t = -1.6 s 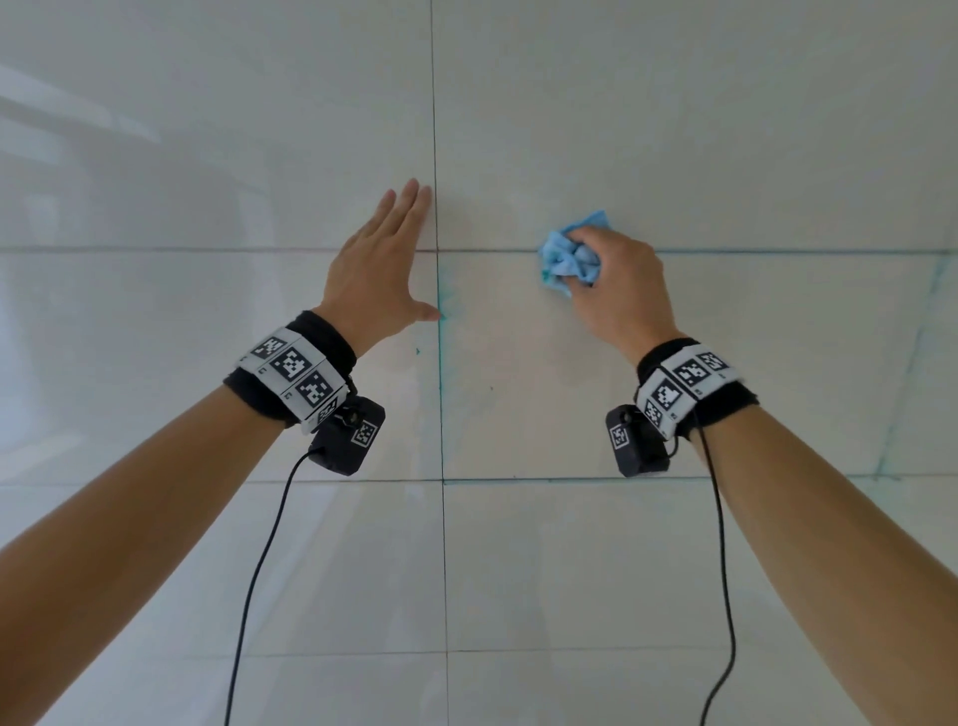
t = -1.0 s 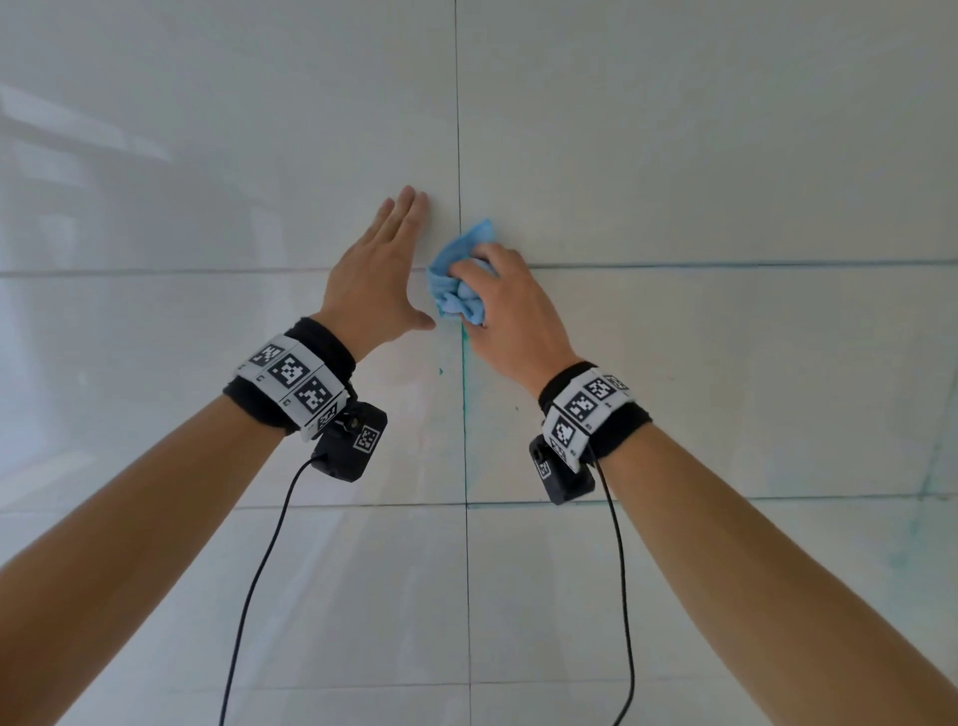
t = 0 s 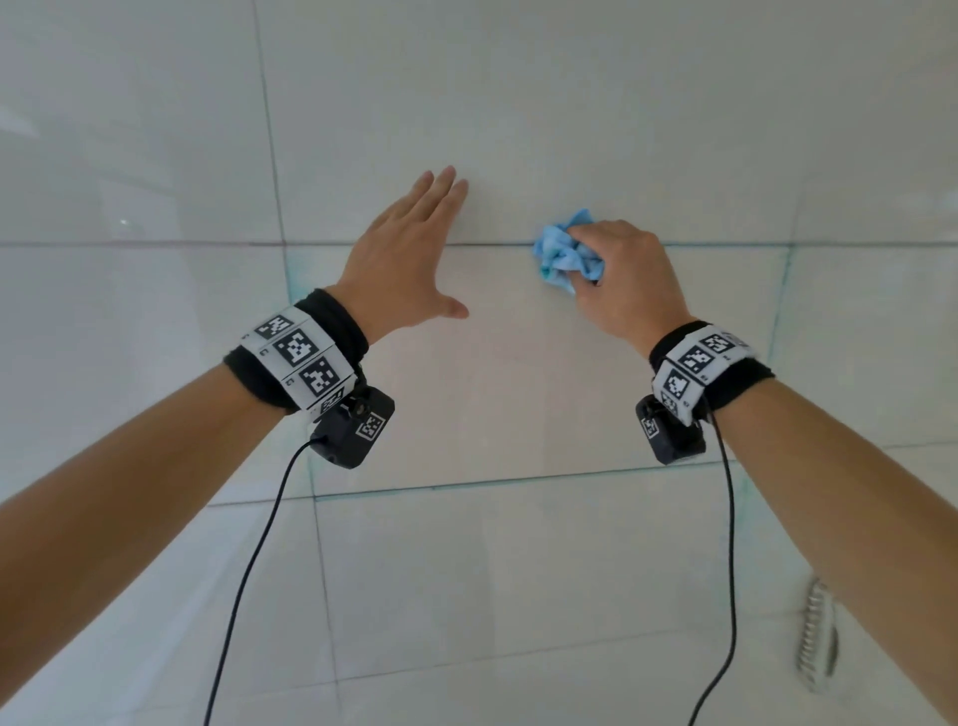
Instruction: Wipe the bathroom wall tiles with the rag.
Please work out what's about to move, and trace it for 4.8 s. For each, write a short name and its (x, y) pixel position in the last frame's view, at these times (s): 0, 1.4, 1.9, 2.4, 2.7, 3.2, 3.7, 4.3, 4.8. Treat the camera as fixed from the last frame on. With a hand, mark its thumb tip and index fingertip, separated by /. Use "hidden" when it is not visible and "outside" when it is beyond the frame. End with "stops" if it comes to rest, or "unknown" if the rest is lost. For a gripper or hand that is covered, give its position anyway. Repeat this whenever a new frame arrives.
blue rag: (564, 253) (834, 145) (805, 263) (790, 265) (821, 260) (794, 269) (792, 267) (785, 285) (775, 308)
left hand: (466, 310)/(454, 175) (716, 303)/(733, 170) (715, 310)/(736, 180) (707, 310)/(731, 184) (706, 312)/(731, 185) (714, 316)/(734, 187) (715, 316)/(734, 189) (713, 315)/(733, 193) (716, 320)/(735, 201)
right hand: (570, 277)/(567, 244) (829, 171)/(831, 148) (813, 289)/(808, 258) (802, 291)/(797, 259) (821, 281)/(822, 258) (796, 296)/(796, 263) (794, 295)/(797, 262) (785, 315)/(790, 281) (777, 338)/(780, 305)

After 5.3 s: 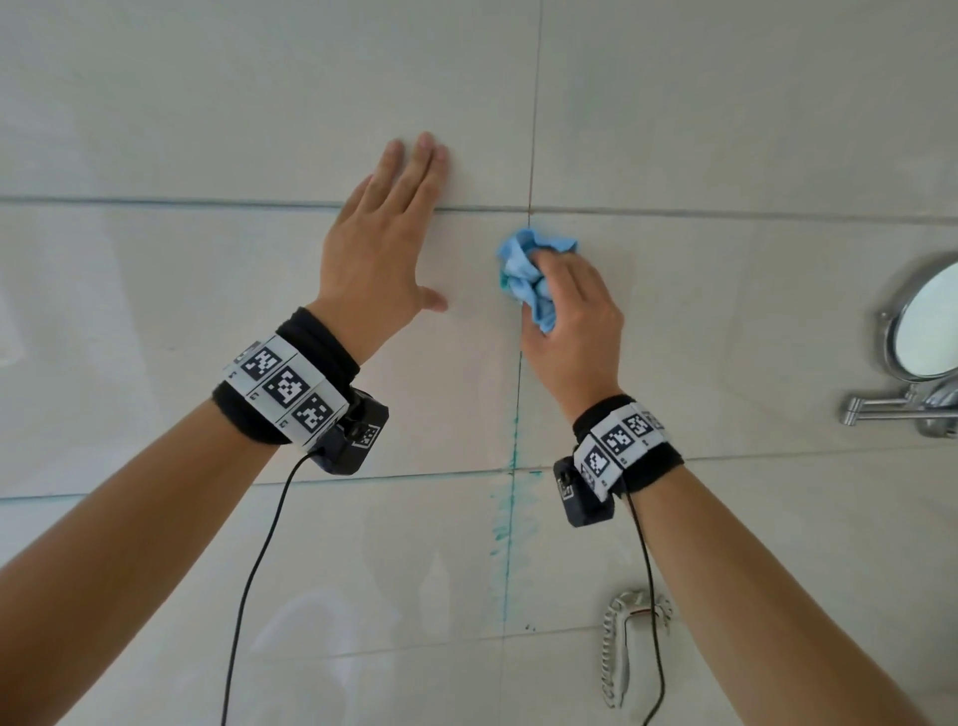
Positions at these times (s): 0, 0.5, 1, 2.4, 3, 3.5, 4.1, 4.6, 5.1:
blue rag: (530, 274) (542, 289) (515, 391) (502, 451) (507, 428) (532, 488) (521, 494) (543, 494) (499, 499)
left hand: (440, 307)/(423, 149) (441, 312)/(426, 155) (452, 320)/(440, 175) (455, 413)/(411, 310) (449, 427)/(420, 330) (441, 432)/(424, 343) (457, 445)/(447, 372) (424, 458)/(447, 388) (428, 467)/(447, 395)
right hand: (535, 309)/(533, 265) (546, 326)/(544, 284) (524, 423)/(518, 389) (514, 482)/(504, 446) (501, 452)/(510, 420) (524, 502)/(537, 477) (517, 503)/(521, 478) (534, 504)/(545, 483) (497, 514)/(500, 488)

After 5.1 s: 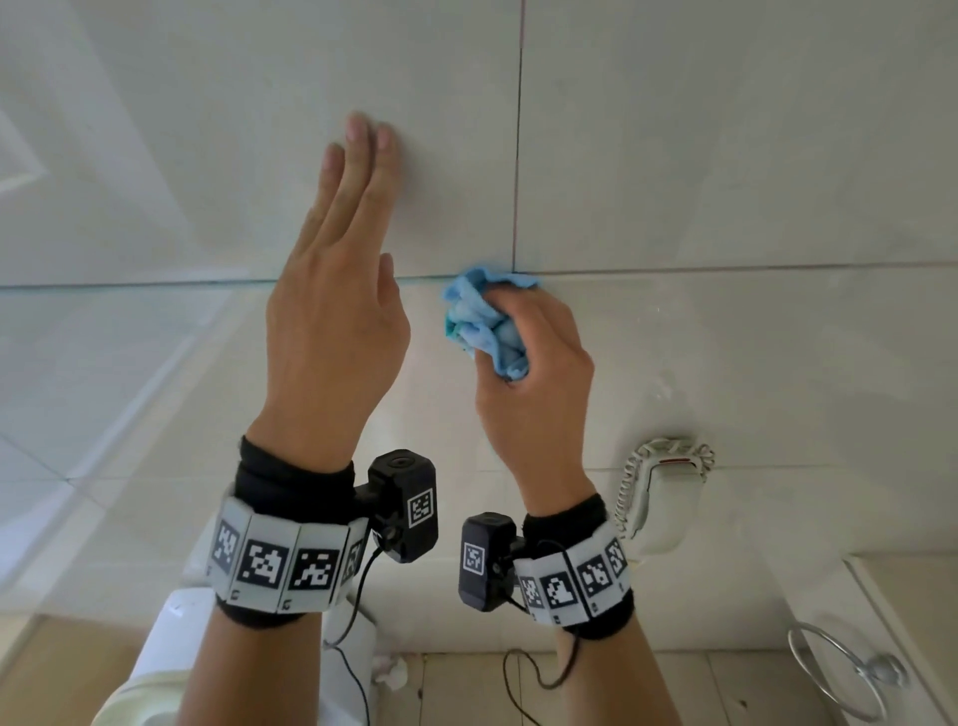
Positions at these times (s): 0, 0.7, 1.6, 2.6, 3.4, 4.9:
blue rag: (486, 316) (501, 340) (493, 407) (498, 436) (494, 477) (478, 482)
left hand: (367, 261)/(379, 126) (351, 277)/(372, 152) (399, 386)/(268, 377) (368, 402)/(277, 374) (370, 437)/(326, 371) (399, 453)/(363, 386)
right hand: (484, 336)/(486, 301) (492, 359)/(502, 327) (484, 420)/(493, 386) (491, 459)/(498, 424) (485, 508)/(490, 467) (465, 504)/(476, 473)

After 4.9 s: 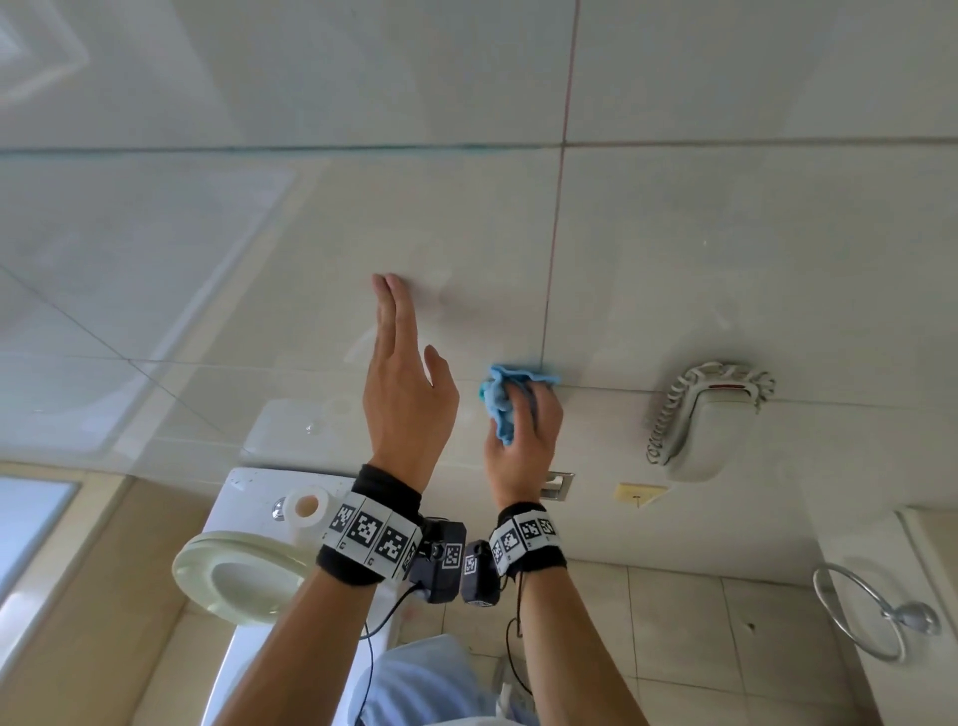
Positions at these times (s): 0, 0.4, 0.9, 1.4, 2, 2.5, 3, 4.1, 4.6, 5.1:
blue rag: (509, 394) (529, 340) (525, 341) (533, 375) (518, 381) (572, 169) (540, 184) (390, 186) (519, 192) (338, 195)
left hand: (427, 354)/(390, 280) (422, 354)/(386, 278) (415, 353)/(390, 279) (396, 350)/(394, 275) (395, 349)/(392, 275) (358, 300)/(358, 226) (366, 299)/(366, 229) (289, 281)/(288, 210) (316, 272)/(174, 225) (290, 284)/(164, 222)
right hand: (494, 414)/(507, 384) (518, 362)/(531, 326) (521, 364)/(527, 323) (524, 395)/(536, 367) (497, 403)/(515, 370) (546, 190)/(575, 158) (531, 209)/(548, 172) (391, 213)/(390, 167) (503, 187)/(540, 162) (342, 220)/(335, 175)

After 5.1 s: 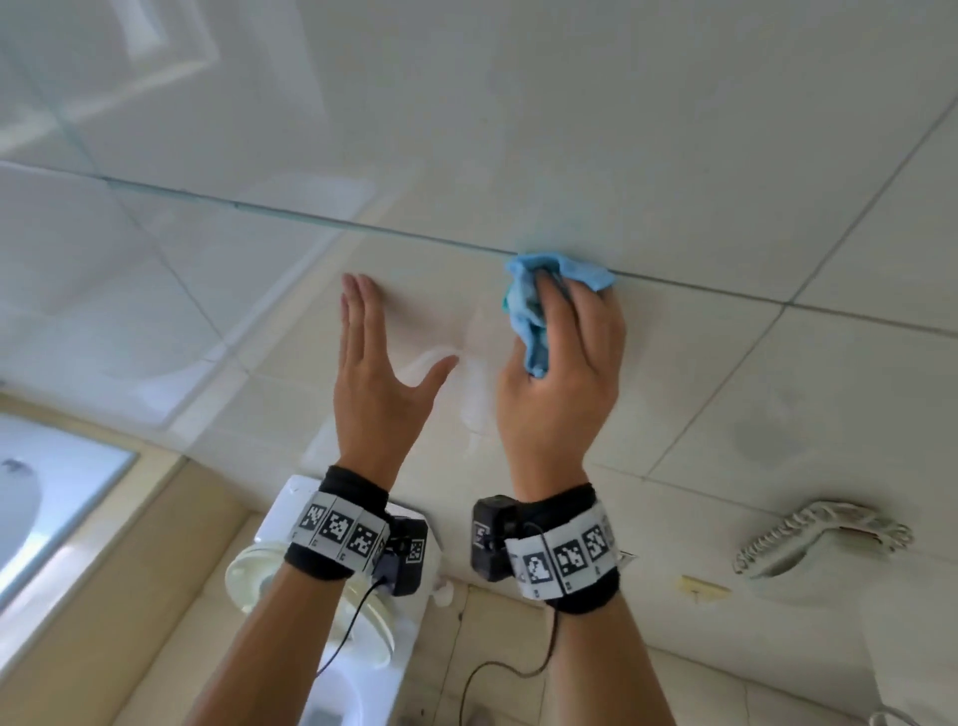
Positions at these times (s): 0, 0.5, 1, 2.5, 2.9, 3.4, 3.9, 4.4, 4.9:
blue rag: (542, 301) (480, 287) (576, 298) (469, 272) (481, 274) (436, 264) (246, 220) outside outside
left hand: (450, 355)/(357, 284) (326, 299)/(303, 235) (248, 111)/outside (167, 114)/outside (125, 77)/outside (100, 146)/(81, 30) (13, 118)/outside outside outside
right hand: (539, 323)/(546, 284) (489, 327)/(489, 275) (566, 337)/(572, 280) (459, 304)/(464, 262) (473, 309)/(475, 266) (423, 291)/(434, 246) (257, 259)/(240, 205) outside outside

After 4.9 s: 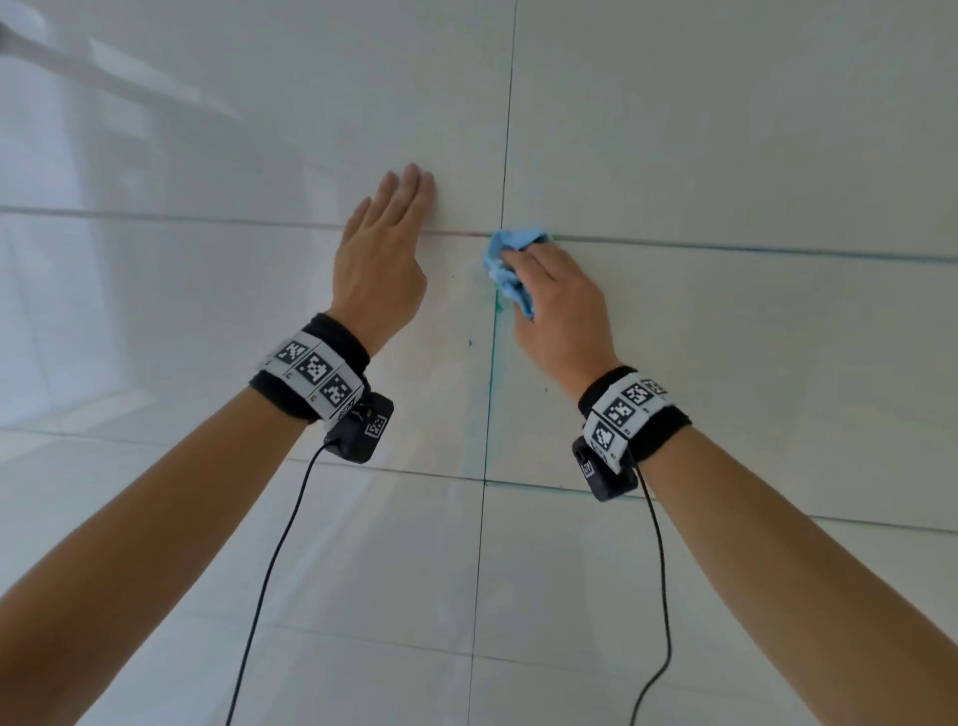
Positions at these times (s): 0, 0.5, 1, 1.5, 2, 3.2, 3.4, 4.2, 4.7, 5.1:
blue rag: (510, 266) (484, 317) (472, 313) (497, 264) (504, 266) (459, 263) (444, 336) (519, 290) (511, 265) (489, 369)
left hand: (384, 256)/(416, 171) (380, 271)/(423, 184) (363, 290)/(417, 205) (353, 331)/(391, 246) (365, 345)/(391, 264) (366, 364)/(396, 284) (364, 380)/(394, 303) (372, 390)/(398, 314) (376, 397)/(400, 322) (383, 401)/(403, 328)
right hand: (522, 304)/(508, 263) (510, 361)/(482, 320) (498, 342)/(474, 316) (512, 302)/(497, 274) (514, 313)/(505, 277) (475, 292)/(461, 260) (464, 356)/(449, 338) (524, 322)/(515, 295) (526, 294)/(514, 269) (508, 394)/(492, 373)

